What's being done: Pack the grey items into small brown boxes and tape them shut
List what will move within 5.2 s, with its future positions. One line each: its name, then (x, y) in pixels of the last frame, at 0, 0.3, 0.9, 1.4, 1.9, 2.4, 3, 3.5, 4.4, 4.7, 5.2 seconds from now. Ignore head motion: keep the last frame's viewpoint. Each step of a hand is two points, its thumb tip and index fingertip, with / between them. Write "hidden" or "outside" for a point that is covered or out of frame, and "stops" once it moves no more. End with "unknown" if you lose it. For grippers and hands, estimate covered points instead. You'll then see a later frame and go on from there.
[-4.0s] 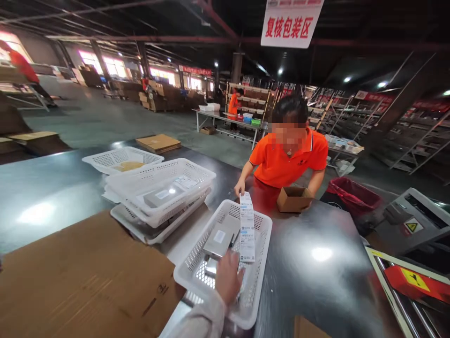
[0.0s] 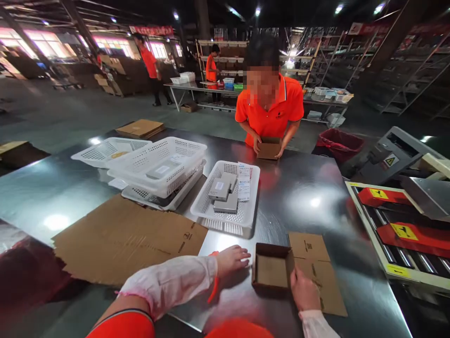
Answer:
grey flat item with white label: (219, 188) (219, 188) (220, 193) (228, 195) (227, 200) (225, 201) (224, 205) (222, 213) (223, 215) (224, 214) (223, 211)
left hand: (242, 263)/(250, 262) (231, 193)/(222, 186) (225, 203)/(212, 188) (234, 208)/(215, 195) (234, 213)/(214, 202) (232, 214)/(213, 203) (230, 217)/(212, 206) (228, 225)/(216, 215) stops

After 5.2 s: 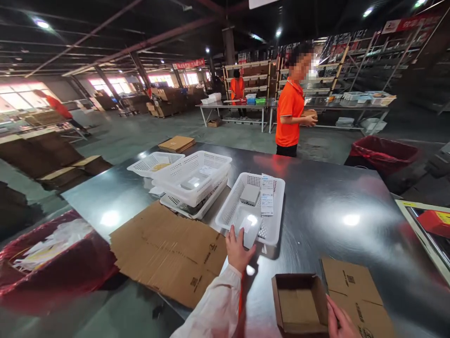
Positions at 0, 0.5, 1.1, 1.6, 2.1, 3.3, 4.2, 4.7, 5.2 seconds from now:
grey flat item with white label: (247, 226) (274, 265) (303, 311) (302, 308) (306, 310) (281, 303) hidden hidden hidden
small brown cardboard box: (300, 304) (307, 312) (316, 323) (314, 326) (317, 331) (289, 314) (281, 329) (278, 335) outside
orange tape dispenser: (242, 305) (242, 305) (242, 305) (242, 305) (242, 305) (242, 305) (242, 305) (239, 315) hidden
left hand: (251, 244)/(243, 230) (268, 275)/(267, 255) (286, 333)/(297, 310) (291, 335)/(298, 311) outside/(300, 310) (289, 322)/(274, 283) outside/(273, 321) (232, 309)/(232, 285) unknown

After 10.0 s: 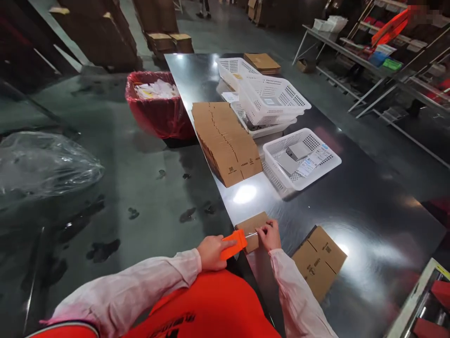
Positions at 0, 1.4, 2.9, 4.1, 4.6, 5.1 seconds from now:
small brown cardboard box: (254, 232) hidden (260, 240) (243, 235) (309, 245) (379, 261)
orange tape dispenser: (233, 244) (234, 233) (252, 234) (215, 242) (237, 263) (261, 204)
left hand: (224, 262)/(236, 242) (225, 252)/(239, 237) (239, 252)/(251, 238) (215, 264)/(221, 243) (225, 267)/(232, 261) (257, 212)/(261, 205)

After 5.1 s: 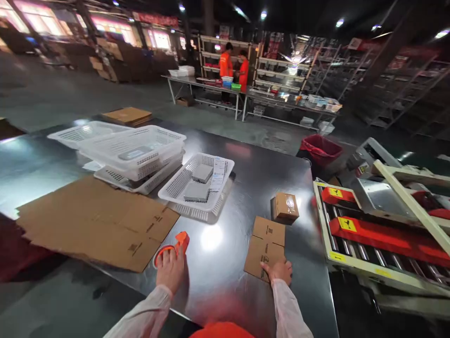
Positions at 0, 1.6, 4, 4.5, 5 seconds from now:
grey flat item: (197, 192) (197, 192) (201, 190) (197, 200) (212, 229)
small brown cardboard box: (266, 248) (235, 283) hidden hidden (238, 258)
left hand: (178, 259)/(182, 246) (236, 276)/(237, 275) (198, 192)/(202, 180) (193, 201)/(202, 194) (213, 221)/(231, 211)
right hand: (261, 259)/(278, 253) (223, 301)/(226, 301) unknown

